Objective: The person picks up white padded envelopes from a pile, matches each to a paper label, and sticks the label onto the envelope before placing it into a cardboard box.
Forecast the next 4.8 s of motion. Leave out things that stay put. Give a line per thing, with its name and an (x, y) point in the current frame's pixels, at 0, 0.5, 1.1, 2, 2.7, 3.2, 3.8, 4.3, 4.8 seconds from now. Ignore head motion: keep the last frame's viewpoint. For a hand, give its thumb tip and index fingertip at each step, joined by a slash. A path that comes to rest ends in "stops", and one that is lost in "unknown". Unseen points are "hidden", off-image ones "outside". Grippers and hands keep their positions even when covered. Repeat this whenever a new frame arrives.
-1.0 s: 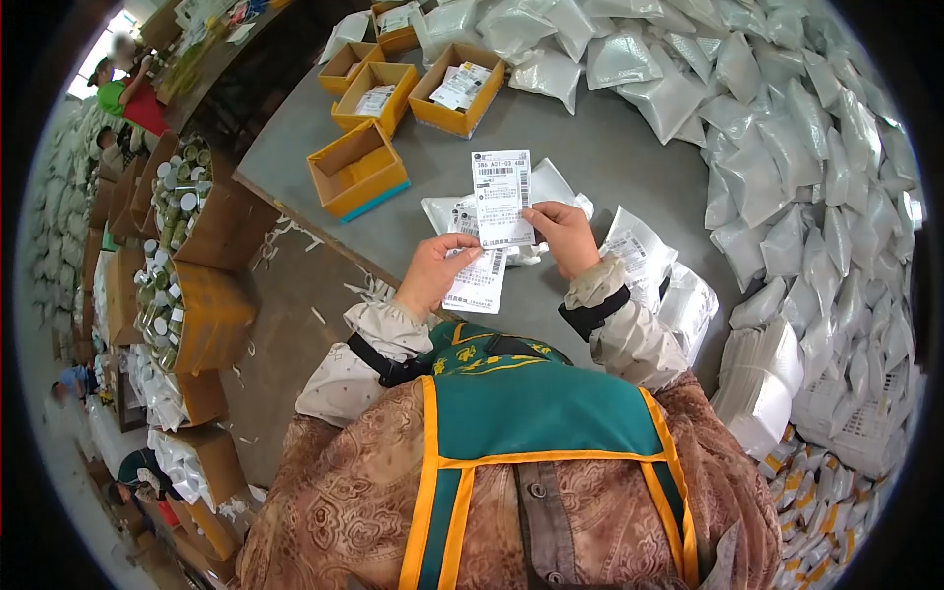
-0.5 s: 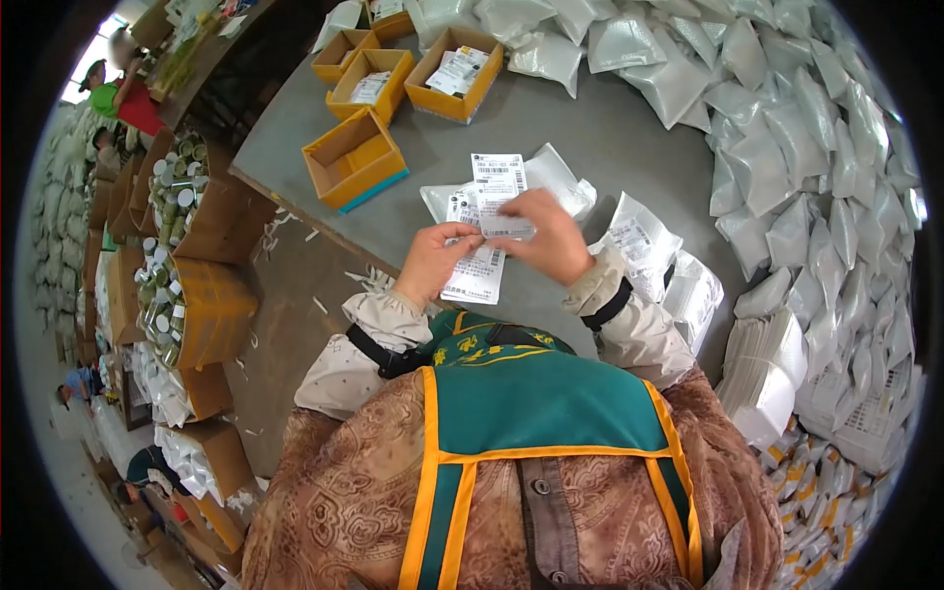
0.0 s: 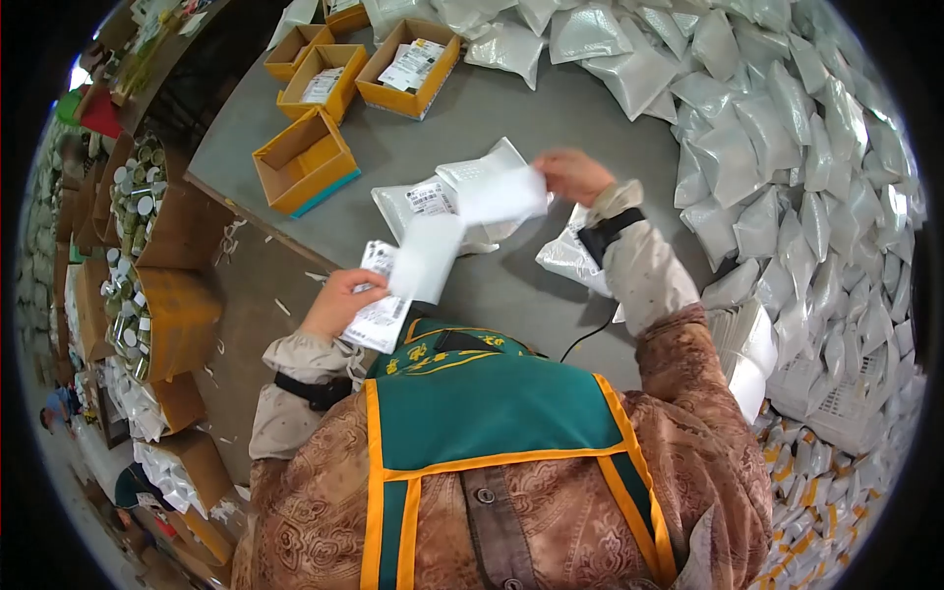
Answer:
stack of shipping labels: (379, 302) (357, 312) (352, 302) (322, 277) (389, 212) (335, 243) (321, 252) (366, 266) (378, 265)
printed shipping label: (501, 196) (490, 181) (492, 182) (518, 286) stops
white padded envelope: (488, 177) (488, 177) (487, 188) (514, 284) stops
white padded envelope: (507, 50) (507, 50) (507, 50) (507, 50) (485, 157) (487, 170) stops
printed shipping label: hidden hidden hidden hidden hidden (337, 239) (339, 233) (382, 179) (388, 184)
white label backing sheet: (425, 257) (377, 282) (365, 268) (329, 245) (408, 172) (411, 227) hidden hidden hidden
left hand: (383, 293)/(385, 287) (357, 302)/(358, 297) (351, 290)/(353, 285) (315, 272)/(315, 267) (386, 201)/(389, 194) (331, 238)/(338, 228) (317, 242)/(320, 223) (358, 245)/(365, 237) (372, 243)/(377, 237)
right hand: (538, 162)/(530, 165) (508, 220)/(504, 209) (499, 170)/(498, 139) (529, 86)/(556, 76) (470, 198)/(481, 212) (417, 234)/(418, 217) (362, 255)/(372, 261) (405, 207)/(408, 215) (417, 202)/(424, 194)

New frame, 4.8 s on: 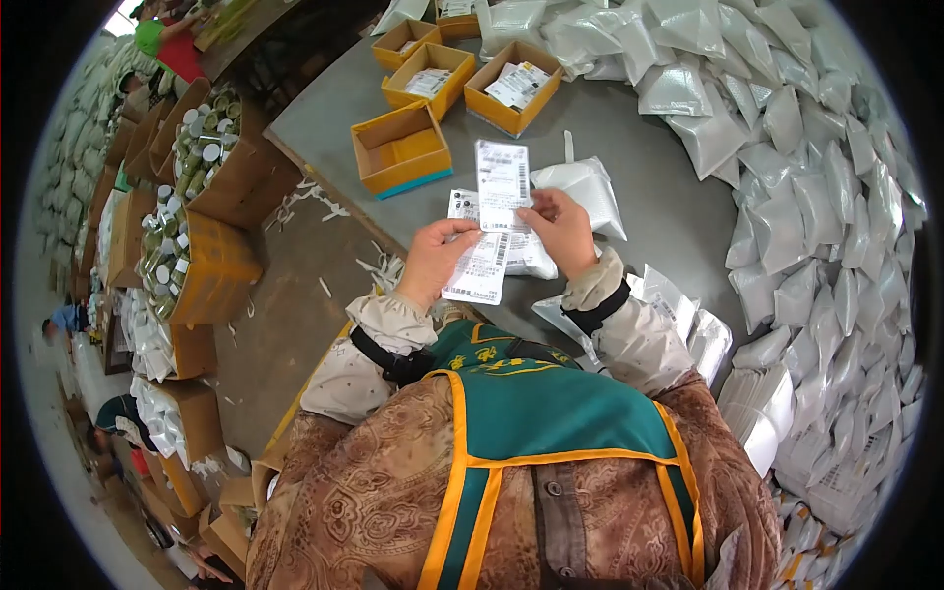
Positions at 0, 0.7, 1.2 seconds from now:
stack of shipping labels: (476, 258) (439, 288) (423, 297)
printed shipping label: (503, 186) (590, 169) (584, 189)
white label backing sheet: hidden (482, 248) (444, 263)
left hand: (477, 236)/(481, 232) (444, 275)/(445, 269) (422, 282)/(423, 278)
right hand: (526, 209)/(532, 204) (630, 157)/(622, 159) (587, 229)/(586, 217)

